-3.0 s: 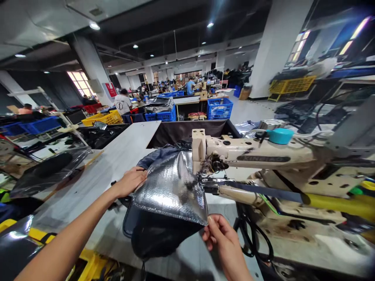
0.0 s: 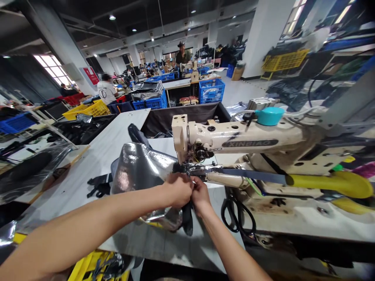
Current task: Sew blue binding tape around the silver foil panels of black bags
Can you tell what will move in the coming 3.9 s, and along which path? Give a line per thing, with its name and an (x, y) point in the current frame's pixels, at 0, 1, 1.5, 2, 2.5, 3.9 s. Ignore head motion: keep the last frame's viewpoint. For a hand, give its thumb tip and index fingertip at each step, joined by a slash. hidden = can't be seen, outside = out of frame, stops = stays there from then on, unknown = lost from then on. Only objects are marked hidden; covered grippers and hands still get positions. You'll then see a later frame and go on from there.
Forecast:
black bag with silver foil panel: (146, 178) (141, 180) (139, 177) (115, 176) (142, 216) (147, 172)
left hand: (182, 194)/(183, 195) (161, 218)/(177, 210) (142, 223)/(154, 219) unknown
right hand: (185, 181)/(184, 180) (203, 196)/(199, 192) (138, 222)/(132, 207) outside/(139, 212) (187, 272)/(187, 254) (185, 183)/(184, 178)

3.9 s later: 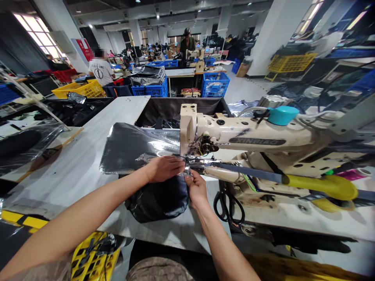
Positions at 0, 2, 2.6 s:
black bag with silver foil panel: (146, 160) (152, 194) (151, 186)
right hand: (184, 174)/(183, 169) (187, 179)/(188, 171) (186, 184)/(187, 179)

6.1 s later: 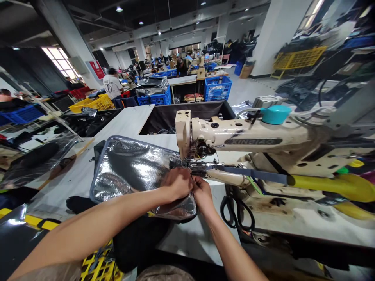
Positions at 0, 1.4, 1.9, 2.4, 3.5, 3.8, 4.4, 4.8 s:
black bag with silver foil panel: (141, 176) (132, 178) (141, 180) (137, 195) (139, 176) (141, 172) stops
right hand: (189, 176)/(187, 183) (179, 218)/(182, 199) (182, 221)/(183, 204) (182, 226)/(178, 220) (183, 188)/(187, 171) (186, 180)/(188, 173) (182, 183)/(186, 175) (184, 177)/(188, 185)

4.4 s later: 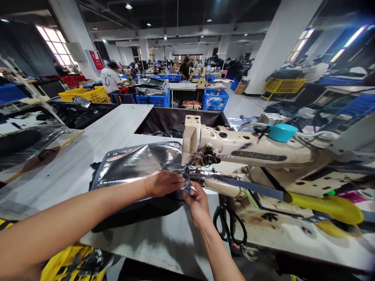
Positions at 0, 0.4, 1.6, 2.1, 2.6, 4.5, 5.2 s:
black bag with silver foil panel: (139, 173) (136, 172) (140, 235) (133, 230) (142, 217) (142, 192) (142, 192)
black scissors: (227, 220) (227, 220) (227, 220) (227, 220) (227, 220) (227, 220) (193, 223)
right hand: (181, 191)/(185, 182) (183, 184)/(186, 193) (187, 185)/(188, 193) (184, 198)/(187, 213) (185, 185)/(189, 199) unknown

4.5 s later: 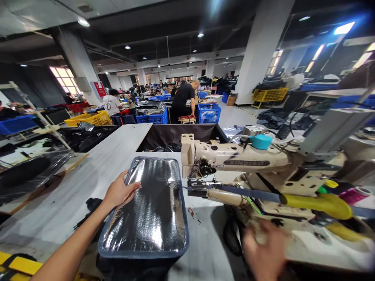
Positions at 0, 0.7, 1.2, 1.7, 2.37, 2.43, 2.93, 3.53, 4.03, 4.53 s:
black bag with silver foil panel: (149, 208) (149, 208) (150, 209) (151, 213) (157, 208) stops
black scissors: (234, 233) (199, 231) (201, 231) (207, 232) stops
left hand: (138, 181)/(130, 171) (138, 183)/(131, 171) (141, 180)/(133, 171) (145, 181)/(138, 171) (150, 179)/(143, 168) (149, 179)/(141, 168) (185, 202)/(184, 200) (194, 193)/(193, 195) (192, 197)/(189, 199) (182, 192)/(184, 192)

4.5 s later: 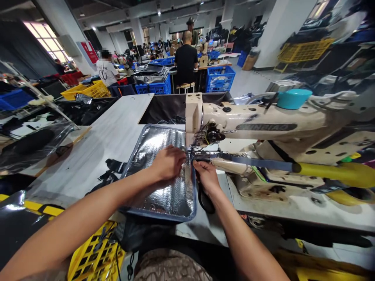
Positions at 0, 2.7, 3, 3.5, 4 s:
left hand: (184, 159)/(186, 160) (186, 158)/(188, 161) (186, 159)/(187, 163) (187, 156)/(188, 160) (168, 156)/(170, 153)

